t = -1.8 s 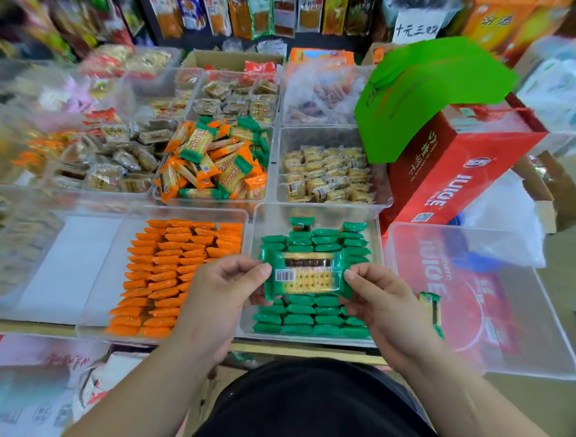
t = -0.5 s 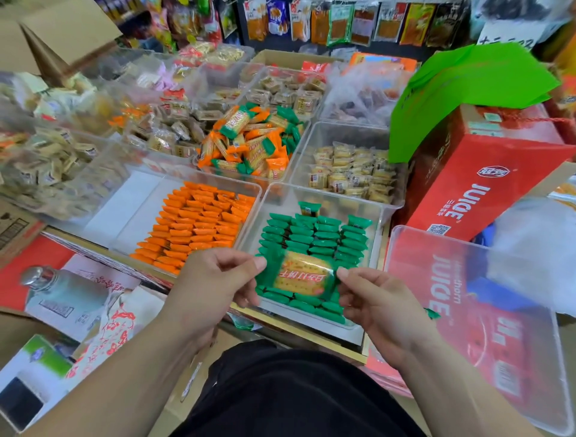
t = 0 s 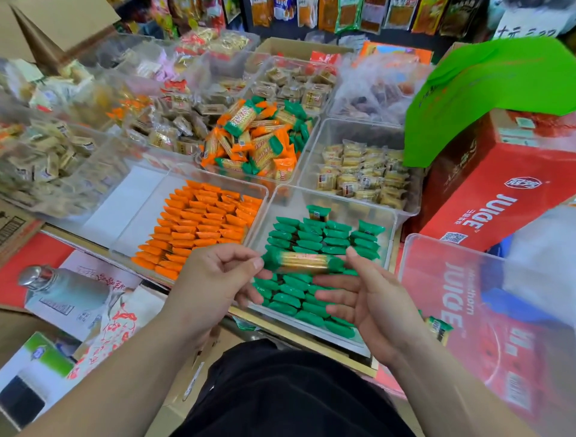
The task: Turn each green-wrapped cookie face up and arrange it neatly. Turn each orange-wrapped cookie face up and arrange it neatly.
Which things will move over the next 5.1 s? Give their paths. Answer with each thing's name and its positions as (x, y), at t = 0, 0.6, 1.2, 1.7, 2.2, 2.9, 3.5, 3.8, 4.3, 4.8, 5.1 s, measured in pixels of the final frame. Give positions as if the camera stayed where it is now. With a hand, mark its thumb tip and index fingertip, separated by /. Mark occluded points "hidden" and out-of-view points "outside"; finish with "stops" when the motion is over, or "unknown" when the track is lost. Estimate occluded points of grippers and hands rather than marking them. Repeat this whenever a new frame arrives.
green-wrapped cookie: (304, 261) (296, 202) (306, 214) (313, 223) stops
orange-wrapped cookie: hidden hidden hidden hidden hidden hidden hidden (198, 254) (222, 246) (255, 267) (266, 265)
left hand: (258, 261)/(265, 260) (216, 259)/(211, 251) (204, 280)/(200, 272) (177, 270)/(178, 267) (176, 273)/(175, 273) (174, 270)/(180, 265) (193, 278)/(202, 275) (188, 265)/(191, 250) (188, 245)/(189, 247) (226, 265)/(221, 271) (221, 263)/(231, 252)
right hand: (342, 254)/(329, 260) (302, 201)/(301, 192) (291, 220)/(294, 215) (214, 275)/(216, 271) (206, 284)/(217, 284) (209, 281)/(208, 278) (201, 277)/(205, 276) (207, 247)/(209, 249) (250, 245)/(244, 251) (284, 268)/(289, 278) (299, 262)/(305, 253)

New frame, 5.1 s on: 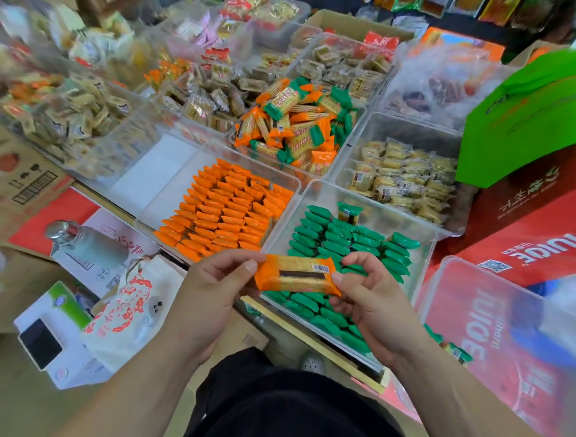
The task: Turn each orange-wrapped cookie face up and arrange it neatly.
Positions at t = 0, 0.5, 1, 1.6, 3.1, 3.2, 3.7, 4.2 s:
orange-wrapped cookie: (297, 275) (258, 269) (136, 291) (62, 308) (228, 264) (225, 267) (220, 271) (217, 273)
orange-wrapped cookie: hidden hidden hidden hidden hidden hidden (221, 246) (188, 236)
left hand: (250, 265)/(263, 256) (220, 265)/(220, 266) (113, 281)/(110, 281) (57, 282)/(36, 298) (230, 263)/(222, 264) (233, 259)/(226, 260) (216, 229)/(214, 233) (178, 230)/(176, 232)
right hand: (332, 277)/(339, 268) (289, 269)/(290, 272) (176, 290)/(182, 295) (113, 315)/(103, 334) (241, 274)/(241, 258) (235, 276)/(233, 261) (228, 278)/(225, 279) (209, 276)/(223, 283)

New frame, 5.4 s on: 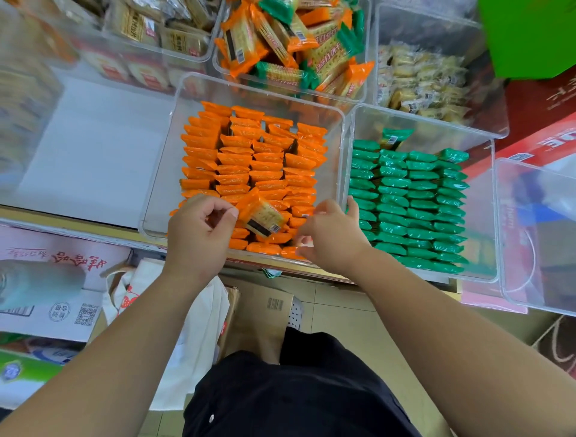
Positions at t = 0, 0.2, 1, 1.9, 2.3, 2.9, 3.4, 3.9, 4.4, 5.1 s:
orange-wrapped cookie: (262, 217) (264, 220) (376, 287) (397, 286) (387, 281) (365, 221) (345, 237) (308, 245) (298, 246) (298, 245)
orange-wrapped cookie: hidden hidden hidden hidden hidden hidden hidden (299, 219) (260, 207) (268, 230)
left hand: (232, 208)/(236, 213) (228, 215)/(234, 216) (336, 280)/(346, 300) (328, 288)/(339, 295) (348, 284)/(337, 300) (310, 237)/(325, 225) (299, 227)/(298, 228) (283, 207)/(285, 210) (236, 206)/(235, 209) (233, 233)/(234, 233)
right hand: (297, 243)/(297, 241) (320, 228)/(314, 226) (424, 273)/(431, 283) (476, 305)/(469, 302) (447, 278)/(451, 288) (399, 217)/(402, 201) (361, 246)/(356, 227) (319, 261)/(319, 254) (310, 244)/(305, 241) (329, 230)/(318, 225)

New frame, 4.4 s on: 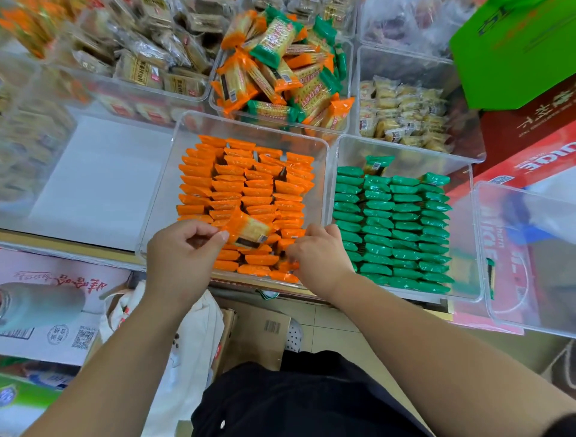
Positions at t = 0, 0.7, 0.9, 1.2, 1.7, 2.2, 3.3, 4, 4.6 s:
orange-wrapped cookie: (247, 231) (252, 251) (279, 264) (315, 285) (351, 291) (352, 295) (322, 244) (293, 259) (287, 257)
left hand: (224, 230)/(223, 233) (220, 255)/(221, 255) (241, 275)/(244, 277) (272, 288)/(274, 279) (329, 310)/(306, 267) (300, 289)/(307, 299) (282, 244)/(282, 234) (283, 225)/(281, 226) (221, 211)/(224, 212)
right hand: (298, 265)/(294, 262) (313, 251)/(303, 247) (329, 274)/(319, 267) (360, 289)/(360, 295) (397, 287)/(401, 278) (399, 287)/(413, 308) (329, 252)/(328, 234) (300, 271)/(297, 270) (305, 257)/(301, 264)

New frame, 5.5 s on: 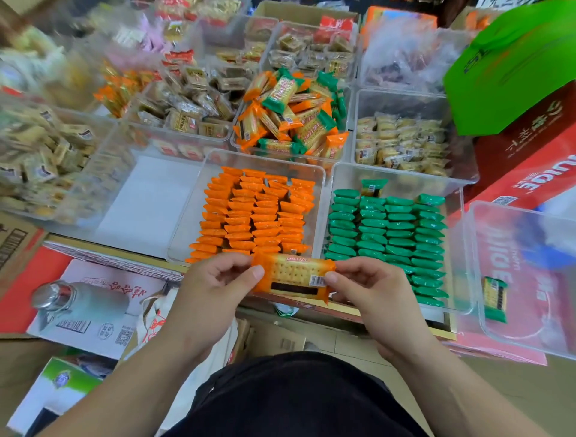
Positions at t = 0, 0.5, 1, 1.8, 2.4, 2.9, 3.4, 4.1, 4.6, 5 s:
orange-wrapped cookie: (293, 275) (307, 289) (307, 287) (310, 271) (316, 239) (291, 254) (287, 256) hidden hidden hidden
orange-wrapped cookie: hidden hidden hidden hidden hidden hidden (259, 221) (263, 254) (301, 269) (362, 255)
left hand: (259, 268)/(264, 266) (265, 283)/(270, 287) (271, 278)/(271, 265) (264, 267)/(270, 274) (274, 239)/(278, 235) (290, 239)/(286, 244) (242, 221)/(241, 224) (231, 260)/(229, 257) (275, 284)/(283, 256) (360, 258)/(355, 253)
right hand: (327, 277)/(327, 271) (344, 277)/(349, 286) (347, 283)/(343, 274) (347, 271)/(340, 275) (328, 241)/(330, 226) (308, 265)/(299, 254) (306, 264)/(300, 266) (298, 251)/(287, 243) (329, 276)/(331, 251) (388, 267)/(392, 233)

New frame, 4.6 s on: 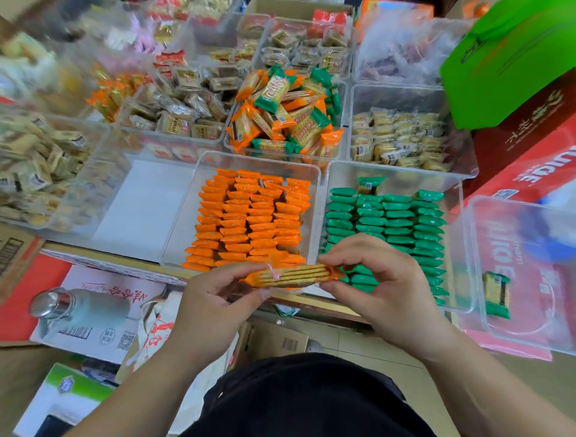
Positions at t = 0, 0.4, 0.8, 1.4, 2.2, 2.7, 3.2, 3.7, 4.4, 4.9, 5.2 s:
orange-wrapped cookie: (292, 275) (355, 258) (505, 280) (534, 306) (523, 304) stops
orange-wrapped cookie: hidden hidden hidden hidden hidden (286, 240) (286, 242) (306, 244) (329, 291) (332, 291) (337, 282)
left hand: (268, 290)/(273, 263) (353, 261)/(348, 256) (465, 279)/(462, 248) (493, 303)/(473, 258) (336, 276)/(326, 246) (253, 275)/(237, 264) (253, 273)/(240, 257) (259, 272)/(253, 252) (297, 289)/(294, 288) (290, 288)/(285, 266) (282, 289)/(297, 270)
right hand: (321, 282)/(322, 257) (383, 269)/(387, 235) (534, 290)/(537, 279) (564, 303)/(536, 286) (435, 248)/(436, 246) (287, 241)/(290, 236) (292, 238)/(294, 237) (326, 251)/(332, 251) (366, 281)/(372, 290) (366, 289)/(372, 272) (375, 308)/(359, 287)

